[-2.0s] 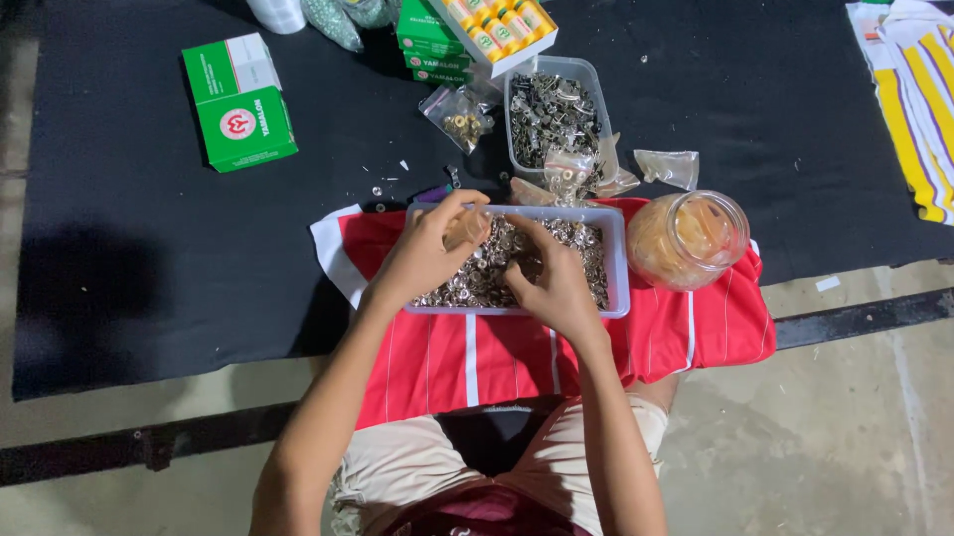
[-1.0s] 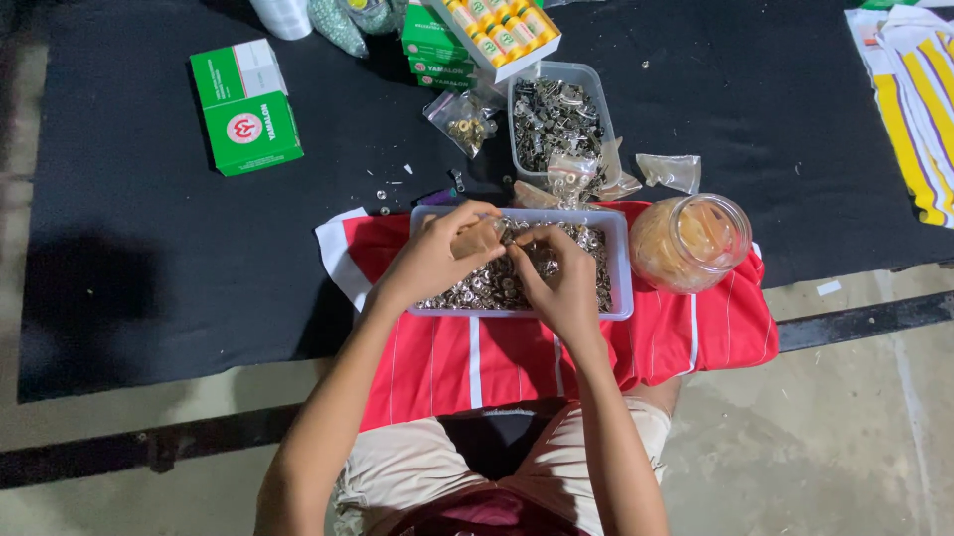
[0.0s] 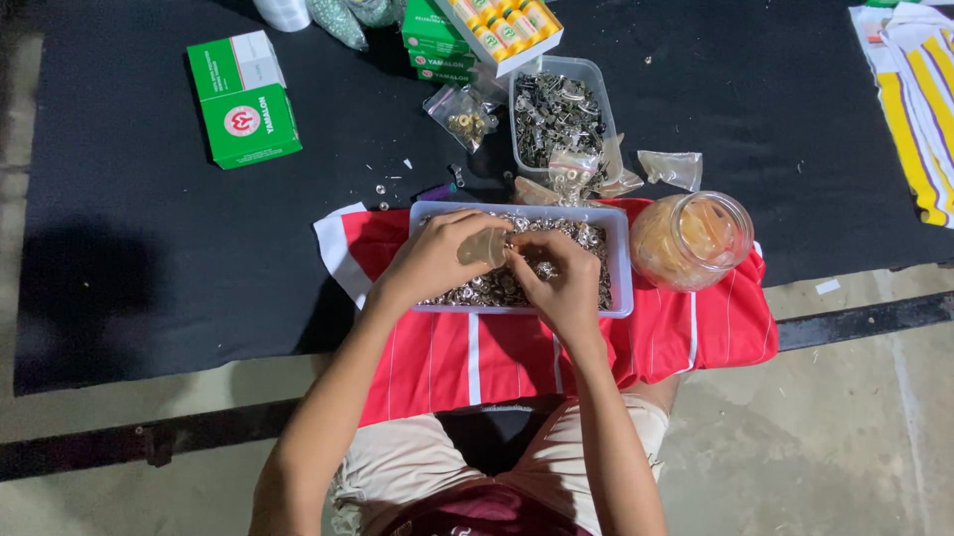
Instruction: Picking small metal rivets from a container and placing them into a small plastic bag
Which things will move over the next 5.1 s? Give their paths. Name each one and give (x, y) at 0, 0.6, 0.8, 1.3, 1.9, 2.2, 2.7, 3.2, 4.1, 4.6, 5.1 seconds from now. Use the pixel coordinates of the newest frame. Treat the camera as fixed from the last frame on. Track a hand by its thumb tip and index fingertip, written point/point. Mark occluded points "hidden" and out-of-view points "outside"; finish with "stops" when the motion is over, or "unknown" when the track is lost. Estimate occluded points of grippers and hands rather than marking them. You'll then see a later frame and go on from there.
small clear plastic bag: (483, 247) (483, 249) (484, 248) (461, 217) (443, 209) (440, 203) (438, 200) (459, 204) (464, 204) (460, 211) (476, 233)
left hand: (492, 264)/(512, 226) (495, 268)/(512, 227) (496, 267)/(514, 227) (477, 212)/(490, 179) (436, 188)/(459, 166) (451, 196)/(451, 170) (453, 193)/(450, 169) (480, 215)/(462, 152) (479, 210)/(486, 195) (482, 209)/(475, 208) (498, 246)/(497, 205)
right hand: (508, 253)/(514, 241) (508, 253)/(518, 242) (511, 250)/(512, 240) (524, 243)/(515, 225) (488, 275)/(500, 228) (506, 256)/(503, 235) (504, 254)/(511, 234) (510, 268)/(505, 229) (487, 271)/(483, 253) (485, 289)/(480, 280) (520, 297)/(510, 284)

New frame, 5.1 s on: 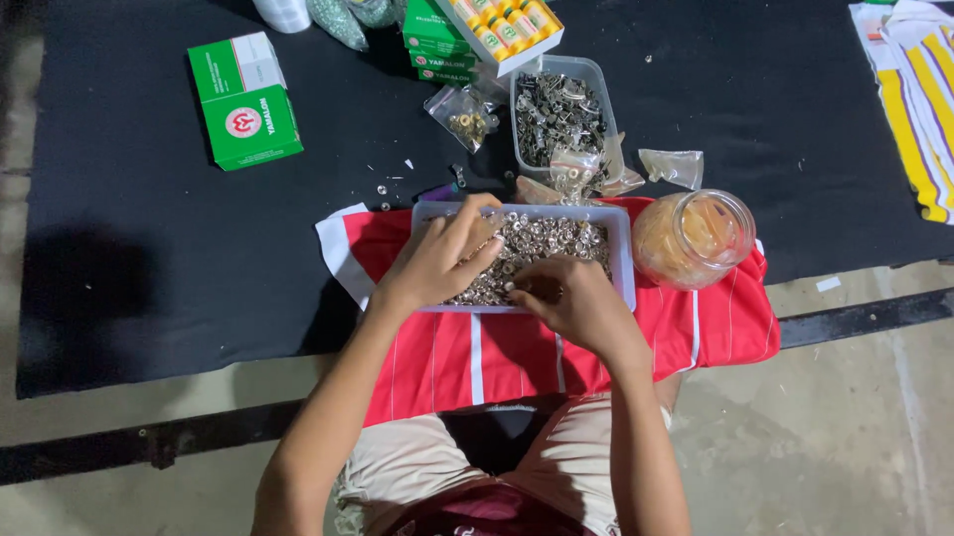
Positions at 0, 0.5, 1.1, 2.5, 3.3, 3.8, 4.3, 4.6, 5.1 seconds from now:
small clear plastic bag: (479, 234) (488, 244) (486, 240) (482, 260) (480, 255) stops
small metal rivet: (510, 286) (529, 246) (534, 242) (513, 263) (512, 256) stops
left hand: (501, 246)/(499, 205) (503, 256)/(513, 227) (507, 256)/(507, 222) (515, 273)/(519, 260) (504, 268)/(512, 247) stops
right hand: (522, 297)/(512, 285) (532, 248)/(529, 245) (537, 250)/(540, 237) (516, 271)/(533, 262) (510, 269)/(516, 244) (508, 270)/(507, 251) stops

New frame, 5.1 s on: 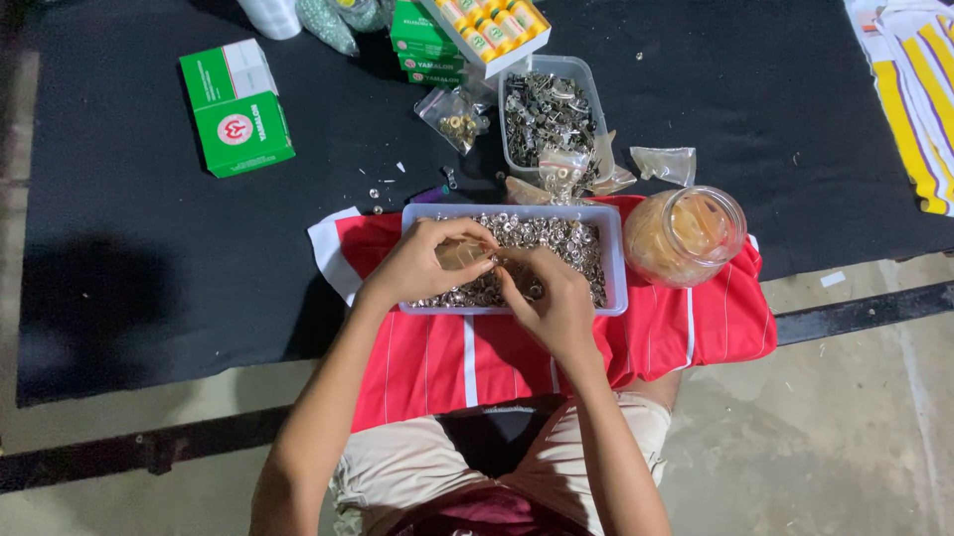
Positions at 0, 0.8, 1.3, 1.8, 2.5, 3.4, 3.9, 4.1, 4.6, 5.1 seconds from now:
small clear plastic bag: (462, 255) (465, 261) (463, 260) (468, 258) (465, 231) (471, 251) (478, 257) (476, 259) (469, 240) (469, 253)
left hand: (489, 269)/(498, 248) (494, 277)/(501, 254) (491, 269)/(498, 247) (491, 275)/(504, 242) (484, 237)/(485, 221) (492, 270)/(496, 231) (490, 272)/(498, 241) (486, 278)/(495, 245) (489, 255)/(489, 232) (486, 266)/(494, 236)
right hand: (499, 271)/(497, 255) (495, 279)/(502, 267) (511, 263)/(509, 239) (514, 257)/(515, 254) (500, 266)/(507, 250) (498, 272)/(496, 258) (509, 257)/(511, 252) (494, 266)/(497, 259) (504, 277)/(499, 255) (500, 269)/(500, 257)

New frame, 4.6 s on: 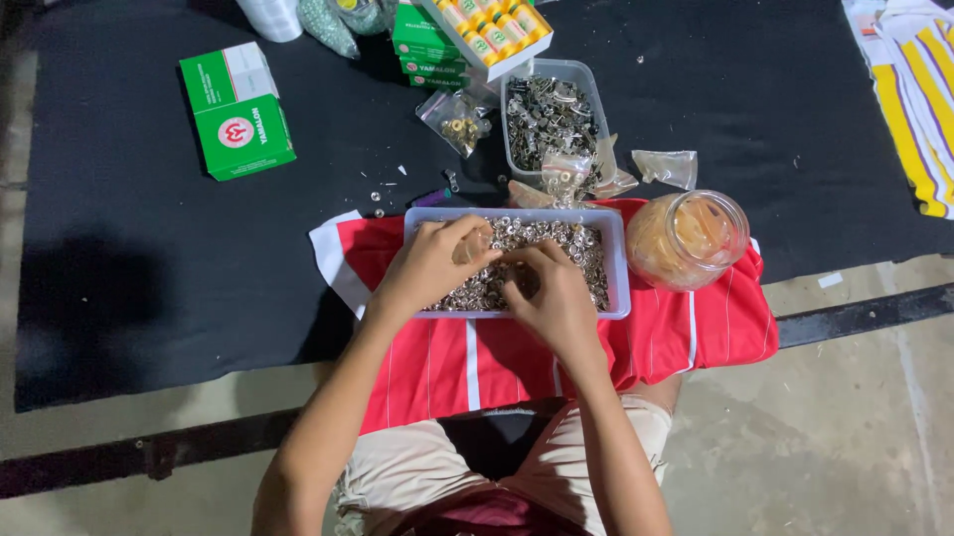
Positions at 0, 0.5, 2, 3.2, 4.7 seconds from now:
small clear plastic bag: (473, 244) (471, 257) (473, 266) (472, 266) (463, 264)
left hand: (492, 260)/(492, 236) (489, 270)/(497, 240) (496, 270)/(497, 253) (486, 273)/(486, 259) (511, 475)/(464, 516)

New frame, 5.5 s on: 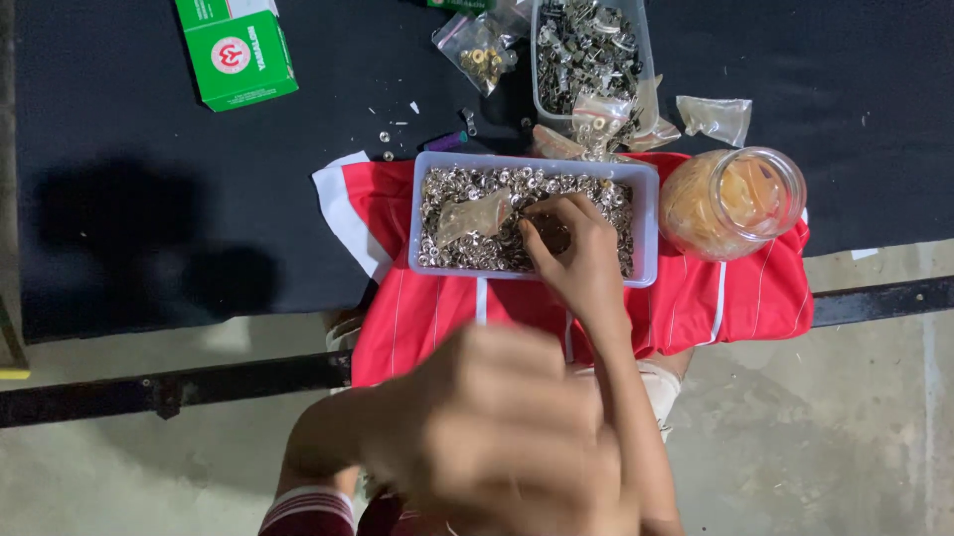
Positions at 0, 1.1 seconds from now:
left hand: (590, 501)/(565, 471) (451, 241)/(468, 230)
right hand: (525, 225)/(527, 215) (498, 240)/(497, 226)

